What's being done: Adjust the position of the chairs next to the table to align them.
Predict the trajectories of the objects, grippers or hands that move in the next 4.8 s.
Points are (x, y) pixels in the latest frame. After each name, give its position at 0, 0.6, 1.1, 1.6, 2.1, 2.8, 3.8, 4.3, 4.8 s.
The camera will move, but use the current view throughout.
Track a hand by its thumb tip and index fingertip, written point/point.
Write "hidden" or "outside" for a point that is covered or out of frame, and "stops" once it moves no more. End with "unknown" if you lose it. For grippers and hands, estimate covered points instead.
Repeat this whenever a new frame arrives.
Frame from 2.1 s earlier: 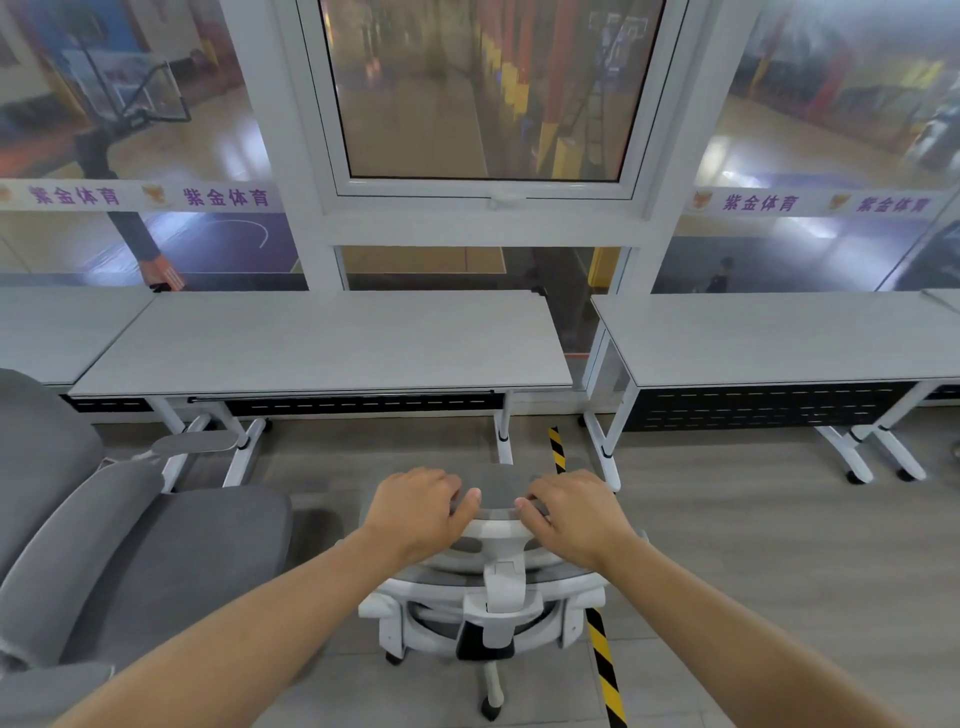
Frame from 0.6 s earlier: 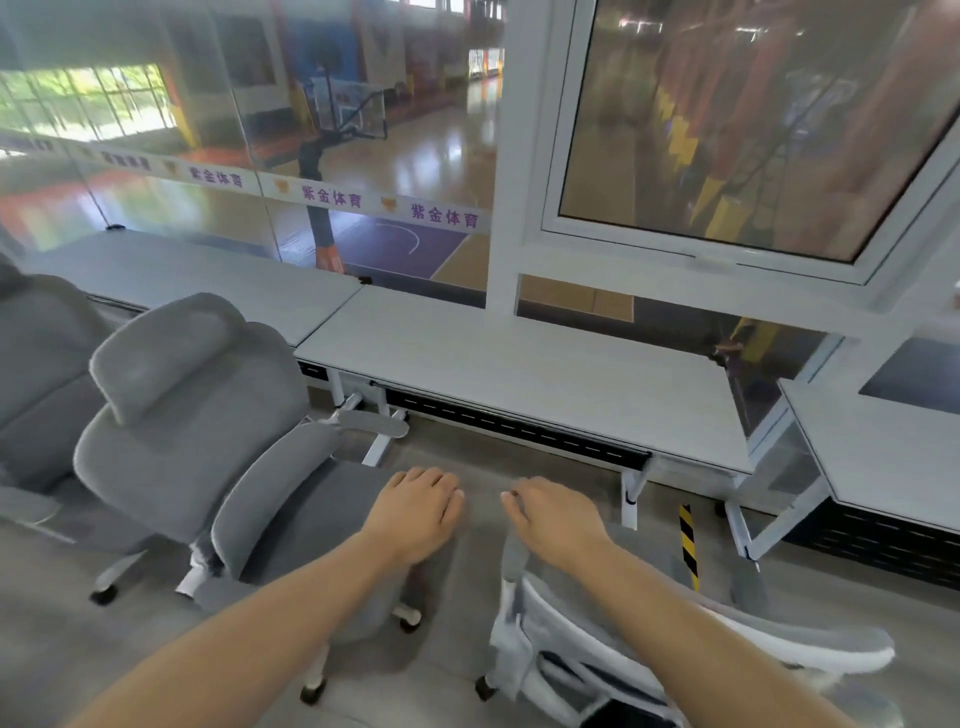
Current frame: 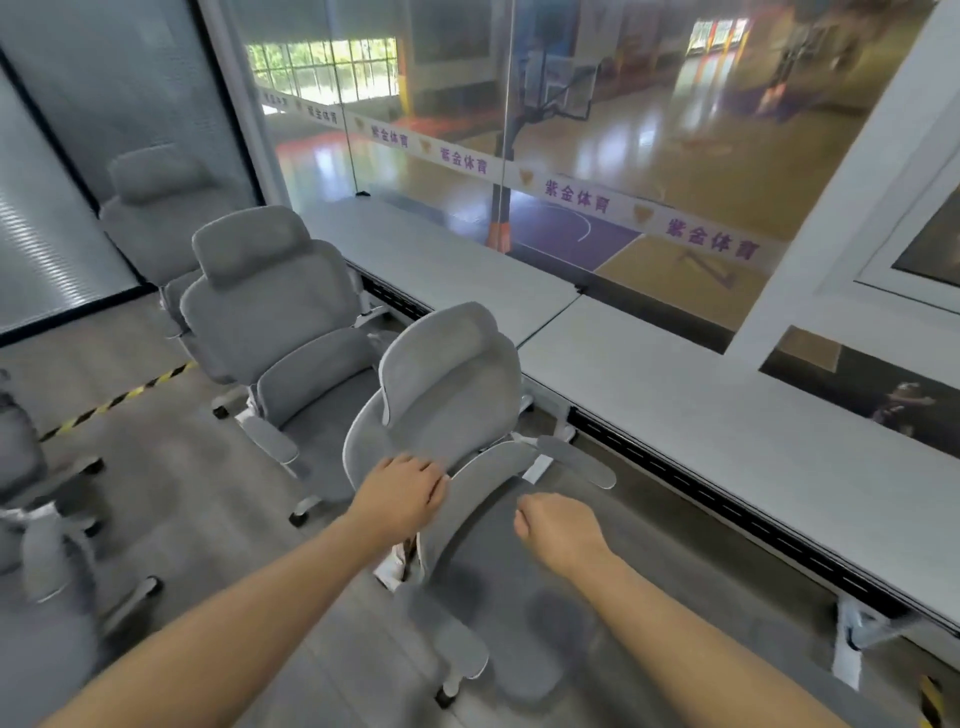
grey office chair with white frame: (465, 503) (452, 484) (479, 525) (456, 527) (472, 523) (481, 534) (516, 597) (517, 597) (527, 606)
left hand: (442, 475)/(429, 492) (433, 320)/(424, 332) (443, 321)/(448, 336) (415, 326)/(427, 340) (418, 374)/(404, 385) (428, 399)/(411, 407) (463, 451)/(443, 459) (459, 455)/(440, 463) (466, 478)/(438, 481)
right hand: (522, 511)/(533, 527) (423, 374)/(436, 384) (389, 358)/(426, 333) (377, 379)/(410, 347) (410, 426)/(432, 410) (479, 445)/(480, 484) (506, 485)/(516, 531) (500, 487)/(511, 534) (510, 510)/(528, 561)

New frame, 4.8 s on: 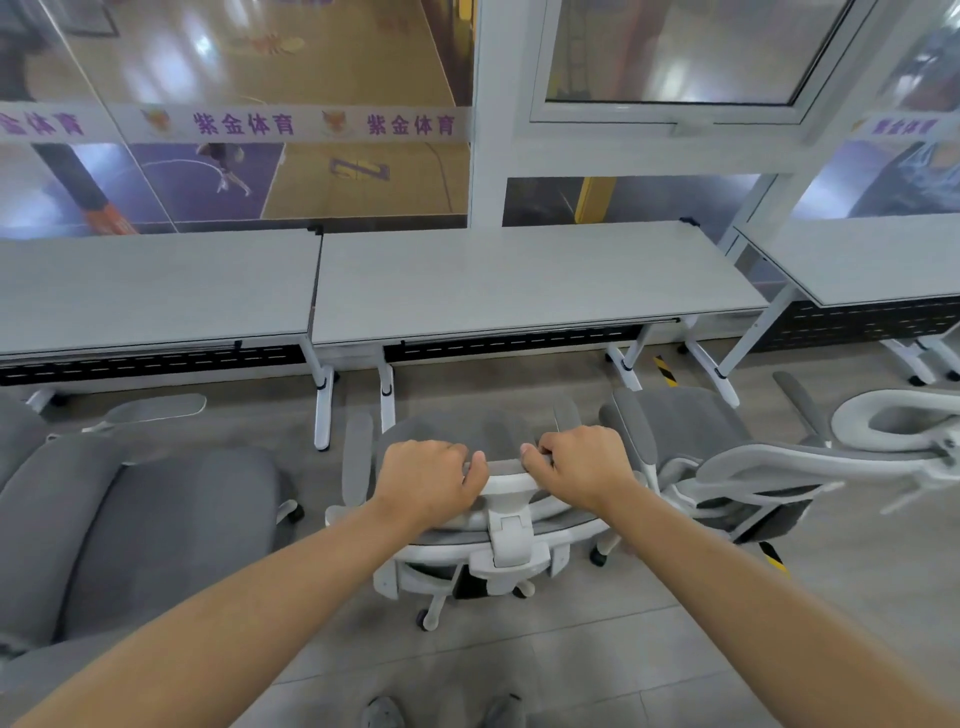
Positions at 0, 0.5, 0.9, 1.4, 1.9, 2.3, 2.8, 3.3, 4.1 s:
grey office chair with white frame: (492, 518) (522, 522) (509, 506) (504, 495) (515, 486) (518, 488) stops
left hand: (476, 452)/(443, 481) (478, 445)/(445, 469) (465, 433)/(434, 456) (466, 428)/(435, 452) (482, 421)/(450, 447) (482, 425)/(453, 449) (479, 431)/(449, 458) stops
right hand: (527, 443)/(561, 468) (540, 443)/(570, 461) (524, 430)/(553, 453) (525, 429)/(552, 451) (541, 422)/(569, 443) (541, 423)/(569, 442) (540, 428)/(570, 448) (544, 433)/(571, 451) (532, 418)/(557, 446)

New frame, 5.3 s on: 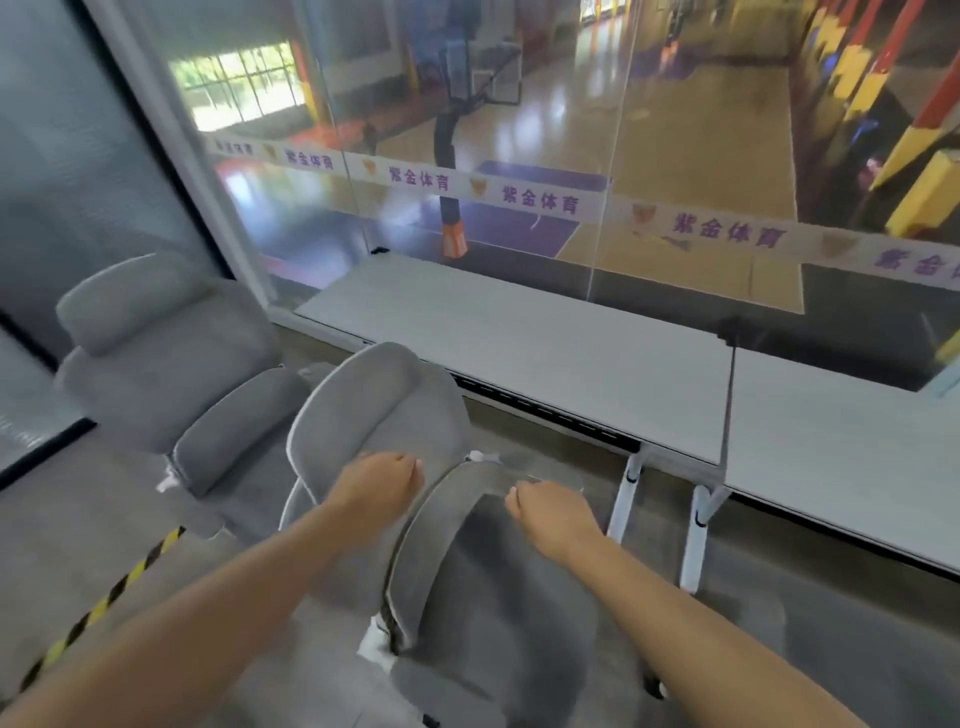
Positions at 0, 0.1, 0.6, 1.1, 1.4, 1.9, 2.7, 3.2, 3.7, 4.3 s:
grey office chair with white frame: (435, 533) (435, 533) (360, 473) (336, 473) (335, 479) (369, 537) (407, 601) (416, 608) (442, 616) (450, 624)
left hand: (419, 460)/(406, 476) (375, 441)/(362, 457) (346, 369)/(355, 368) (352, 373)/(367, 387) (345, 377)/(356, 390) (348, 443)/(340, 458) (383, 524)/(356, 540) (399, 531)/(372, 547) (427, 540)/(398, 555) (438, 553)/(407, 566)
right hand: (513, 489)/(525, 509) (460, 465)/(474, 485) (281, 423)/(332, 400) (297, 433)/(341, 396) (307, 455)/(343, 408) (346, 539)/(365, 481) (468, 559)/(496, 612) (484, 577)/(506, 629) (516, 588)/(535, 642) (529, 599)/(548, 657)

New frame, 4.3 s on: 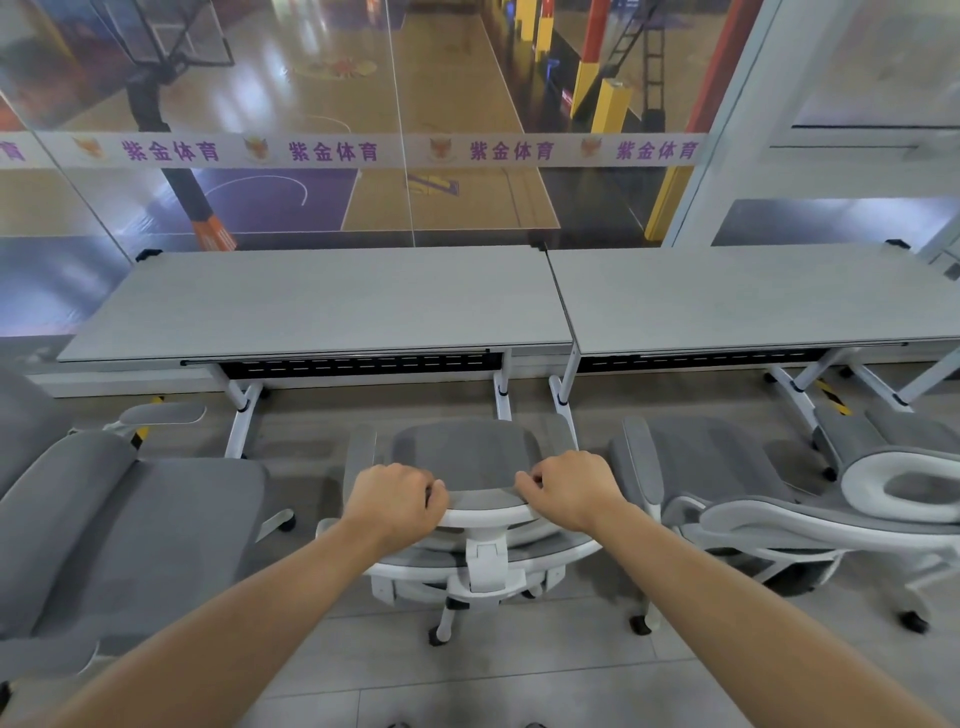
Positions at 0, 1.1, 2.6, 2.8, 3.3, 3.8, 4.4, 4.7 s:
left hand: (434, 479)/(409, 507) (432, 491)/(407, 523) (436, 499)/(412, 531) (435, 496)/(411, 530) (433, 493)/(411, 524) (285, 485)/(280, 512) outside outside
right hand: (525, 471)/(556, 504) (525, 483)/(552, 511) (530, 490)/(558, 520) (529, 491)/(557, 520) (523, 487)/(544, 515) (358, 452)/(383, 472) outside/(0, 537) outside

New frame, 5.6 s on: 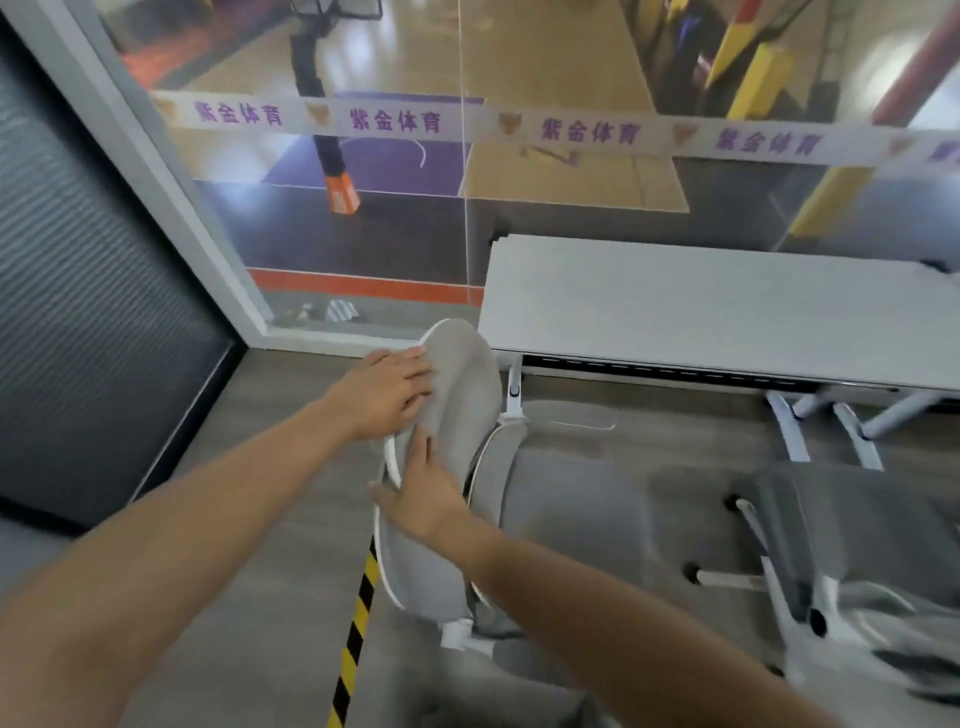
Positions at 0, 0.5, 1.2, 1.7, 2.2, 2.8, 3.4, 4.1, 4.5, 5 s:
grey office chair with white frame: (487, 510) (494, 516) (548, 533) (552, 537) (572, 544) (600, 558) (605, 564) (613, 567) stops
left hand: (421, 397)/(426, 393) (416, 406)/(432, 401) (521, 478)/(497, 498) (563, 498)/(527, 525) (608, 519)/(564, 539) (665, 551)/(614, 572) (676, 565)/(619, 573) (681, 559)/(626, 569) (674, 548)/(622, 558) (676, 543)/(624, 555)
right hand: (371, 483)/(423, 424) (404, 490)/(427, 433) (601, 608)/(577, 570) (648, 535)/(677, 585) (699, 543)/(729, 590) (757, 569)/(794, 611) (760, 577)/(807, 625) (765, 574)/(811, 619) (759, 566)/(800, 608) (759, 562)/(801, 602)

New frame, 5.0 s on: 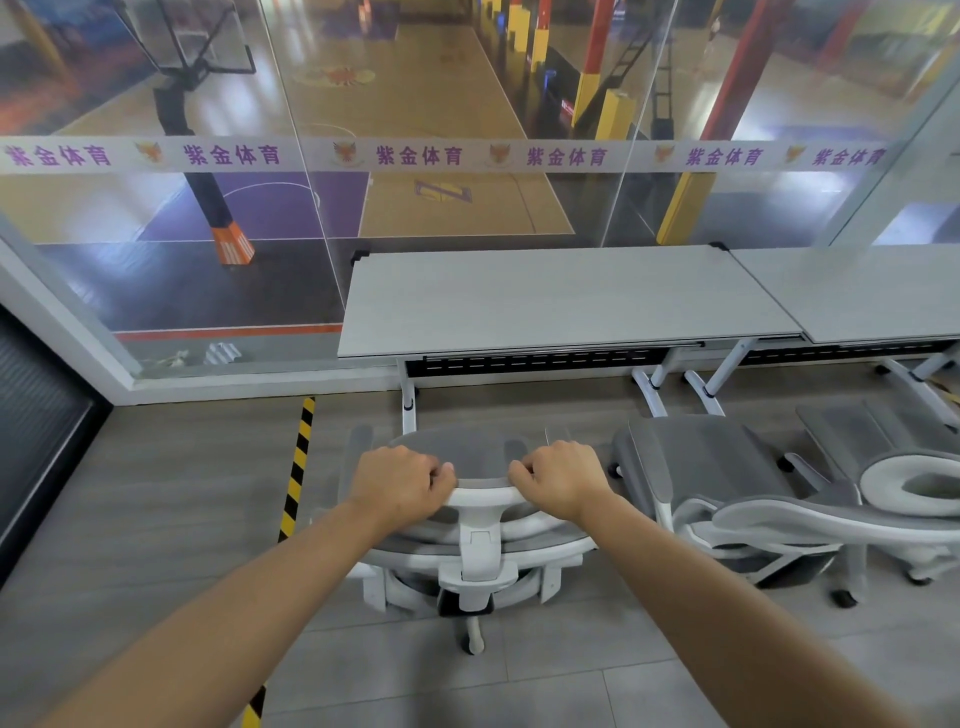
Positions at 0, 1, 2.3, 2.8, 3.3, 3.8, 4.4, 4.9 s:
grey office chair with white frame: (473, 525) (474, 530) (448, 538) stops
left hand: (446, 458)/(418, 484) (448, 466)/(420, 488) (217, 481)/(221, 497) (127, 483)/(134, 504) (133, 463)/(160, 458) outside unknown
right hand: (522, 463)/(551, 486) (525, 467)/(553, 491) (282, 456)/(299, 469) (218, 466)/(239, 472) (205, 493)/(214, 507) outside unknown

